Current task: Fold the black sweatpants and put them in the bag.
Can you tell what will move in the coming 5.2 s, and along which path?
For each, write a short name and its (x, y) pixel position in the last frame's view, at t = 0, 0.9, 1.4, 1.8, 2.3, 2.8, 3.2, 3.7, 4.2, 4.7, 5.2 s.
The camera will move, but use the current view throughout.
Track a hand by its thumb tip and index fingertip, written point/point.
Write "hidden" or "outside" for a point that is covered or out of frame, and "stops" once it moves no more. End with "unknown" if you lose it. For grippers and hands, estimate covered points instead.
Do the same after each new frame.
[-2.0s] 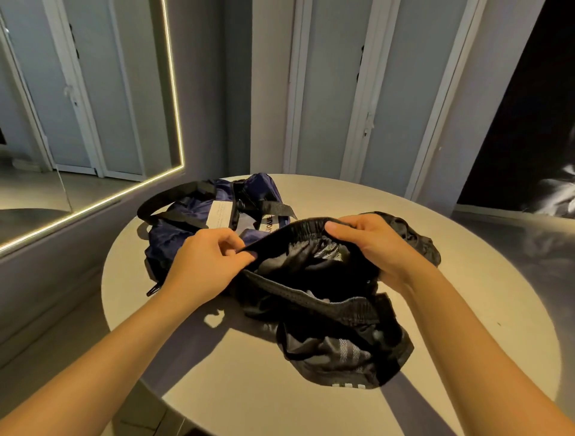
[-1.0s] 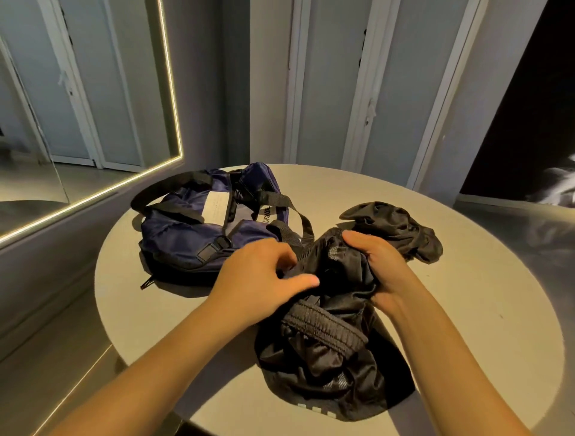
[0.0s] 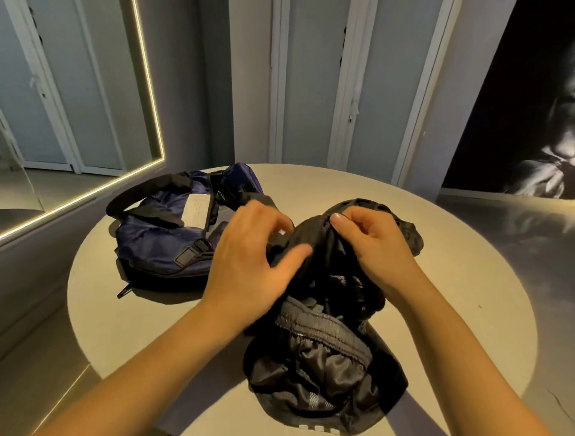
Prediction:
black sports shorts with white stripes: (323, 331) (332, 341) (305, 318) (308, 302) (312, 315) (305, 314) (323, 325) (326, 319) (295, 324) (287, 325) (313, 310)
left hand: (310, 245)/(293, 237) (324, 277)/(312, 265) (330, 179)/(325, 196) (326, 160)/(318, 173) (297, 207)/(306, 214) (288, 213)/(284, 223) (333, 243)/(334, 237) (325, 212)/(329, 223) (305, 195)/(315, 208) (308, 197)/(314, 209) (296, 204)/(297, 210)
right hand: (333, 213)/(338, 239) (377, 230)/(354, 234) (379, 212)/(381, 217) (374, 171)/(378, 191) (376, 196)/(372, 206) (383, 184)/(378, 212) (370, 173)/(368, 204) (387, 184)/(382, 209) (337, 265)/(341, 262) (332, 265)/(327, 248) (401, 168)/(390, 175)

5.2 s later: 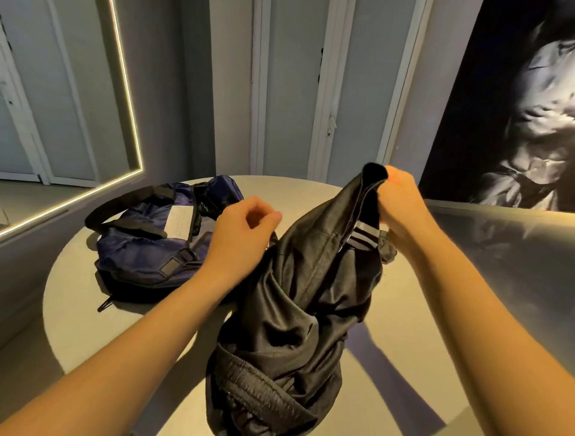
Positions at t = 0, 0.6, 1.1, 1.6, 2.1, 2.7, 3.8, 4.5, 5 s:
black sports shorts with white stripes: (296, 315) (292, 333) (297, 330) (311, 333) (295, 351) (319, 342) (322, 332) (308, 331) (316, 303)
left hand: (279, 215)/(279, 220) (295, 233)/(286, 250) (289, 219)/(289, 231) (290, 315)/(288, 303) (259, 301)/(265, 300) (305, 311)/(295, 297) (248, 339)/(225, 341) (255, 252)/(260, 267) (225, 218)/(238, 223)
right hand: (373, 181)/(364, 188) (384, 209)/(367, 192) (343, 211)/(349, 222) (407, 254)/(408, 251) (306, 291)/(309, 292) (319, 225)/(314, 234) (361, 240)/(354, 240) (306, 306)/(300, 296) (365, 196)/(368, 190)

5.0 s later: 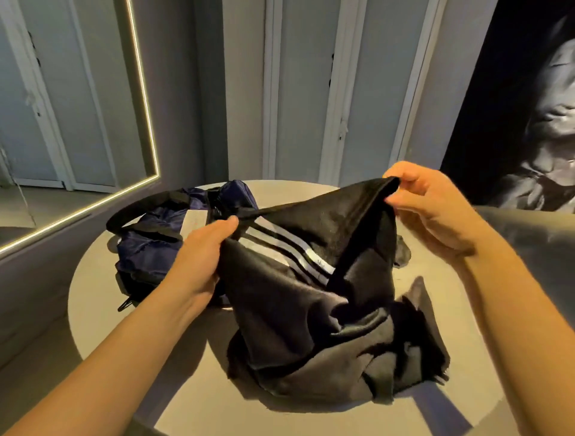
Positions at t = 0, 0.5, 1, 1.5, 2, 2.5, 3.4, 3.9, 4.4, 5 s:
black sports shorts with white stripes: (328, 306) (340, 330) (321, 324) (324, 311) (323, 294) (321, 322) (314, 319) (353, 342) (402, 321) (357, 201)
left hand: (239, 221)/(251, 226) (338, 276)/(321, 265) (284, 215)/(290, 237) (276, 236)/(269, 239) (225, 185)/(238, 193) (261, 279)/(262, 278) (283, 253)/(280, 250) (267, 231)/(252, 245) (425, 309)/(373, 299) outside/(177, 2)
right hand: (377, 199)/(379, 193) (336, 216)/(329, 228) (321, 259)/(318, 254) (366, 226)/(368, 240) (391, 208)/(380, 216) (348, 275)/(352, 290) (299, 251)/(312, 260) (380, 136)/(381, 156) (489, 35)/(471, 48) outside/(527, 1)

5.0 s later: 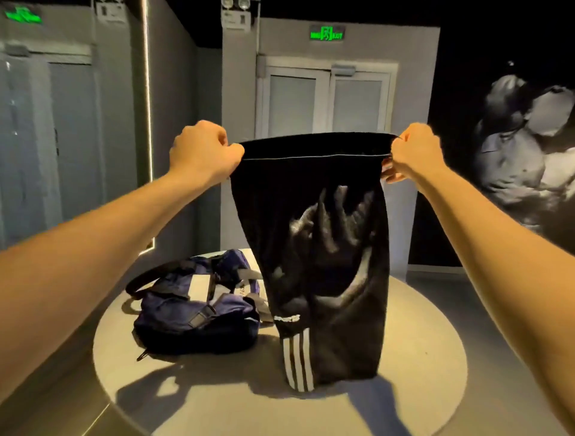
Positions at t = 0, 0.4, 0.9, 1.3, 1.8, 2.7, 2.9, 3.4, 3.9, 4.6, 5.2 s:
black sports shorts with white stripes: (319, 256) (293, 257) (289, 259) (297, 244) (302, 261) (303, 264) (297, 266) (303, 269) (317, 280) (311, 226) (315, 385)
left hand: (229, 151)/(223, 162) (243, 152)/(242, 155) (231, 153)/(230, 152) (243, 144)/(245, 151) (255, 152)/(257, 165) (240, 143)/(240, 174) (234, 144)/(240, 178) (235, 171)/(237, 186) (245, 175)/(241, 186) (256, 160)/(258, 172) (252, 383)/(231, 399)
right hand: (400, 149)/(392, 156) (366, 155)/(360, 152) (364, 160)/(358, 158) (369, 149)/(373, 154) (364, 159)/(375, 156) (354, 159)/(347, 167) (360, 152)/(352, 164) (365, 154)/(365, 175) (369, 177)/(369, 189) (391, 177)/(380, 182) (419, 421)/(415, 420)

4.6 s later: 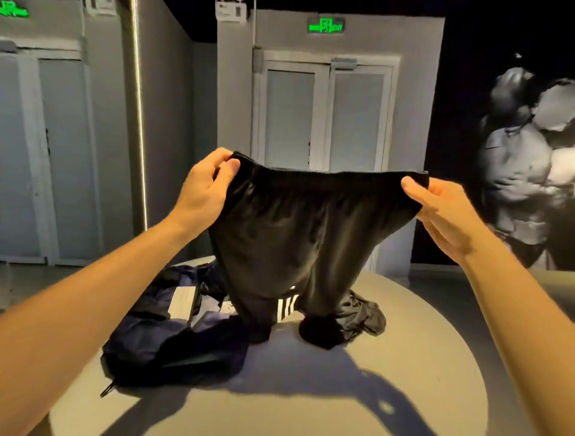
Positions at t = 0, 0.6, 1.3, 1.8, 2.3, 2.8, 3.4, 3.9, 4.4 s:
black sports shorts with white stripes: (305, 243) outside outside (322, 416) (322, 423) (325, 421) (319, 418) (316, 429) (307, 435)
left hand: (236, 162)/(239, 177) outside (242, 323)/(255, 331) (257, 337)/(252, 341) (271, 338)/(263, 322) (334, 397)/(330, 368) (324, 386)/(316, 361) (323, 391)/(311, 364) (284, 427)/(278, 383)
right hand: (405, 182)/(390, 187) outside (410, 363)/(403, 362) (376, 354)/(382, 360) (369, 354)/(379, 365) (367, 350)/(376, 369) (391, 384)/(408, 406) (343, 393)/(346, 371) (343, 394)/(339, 382)

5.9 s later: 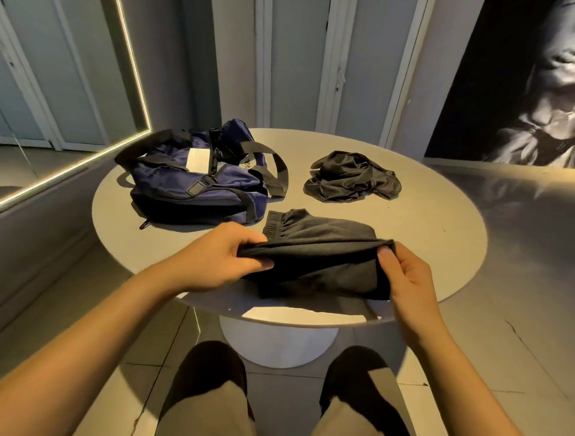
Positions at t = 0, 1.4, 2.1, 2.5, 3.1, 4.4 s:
black sports shorts with white stripes: (319, 256) (304, 250) (306, 251) stops
left hand: (271, 262)/(277, 264) (269, 202)/(267, 205) (263, 204)/(268, 206) (266, 220)/(273, 220) (280, 226)/(275, 228) (317, 239)/(305, 221)
right hand: (381, 247)/(364, 251) (359, 214)/(359, 233) (358, 222)/(357, 236) (359, 222)/(362, 233) (362, 213)/(362, 231) (367, 219)/(367, 219)

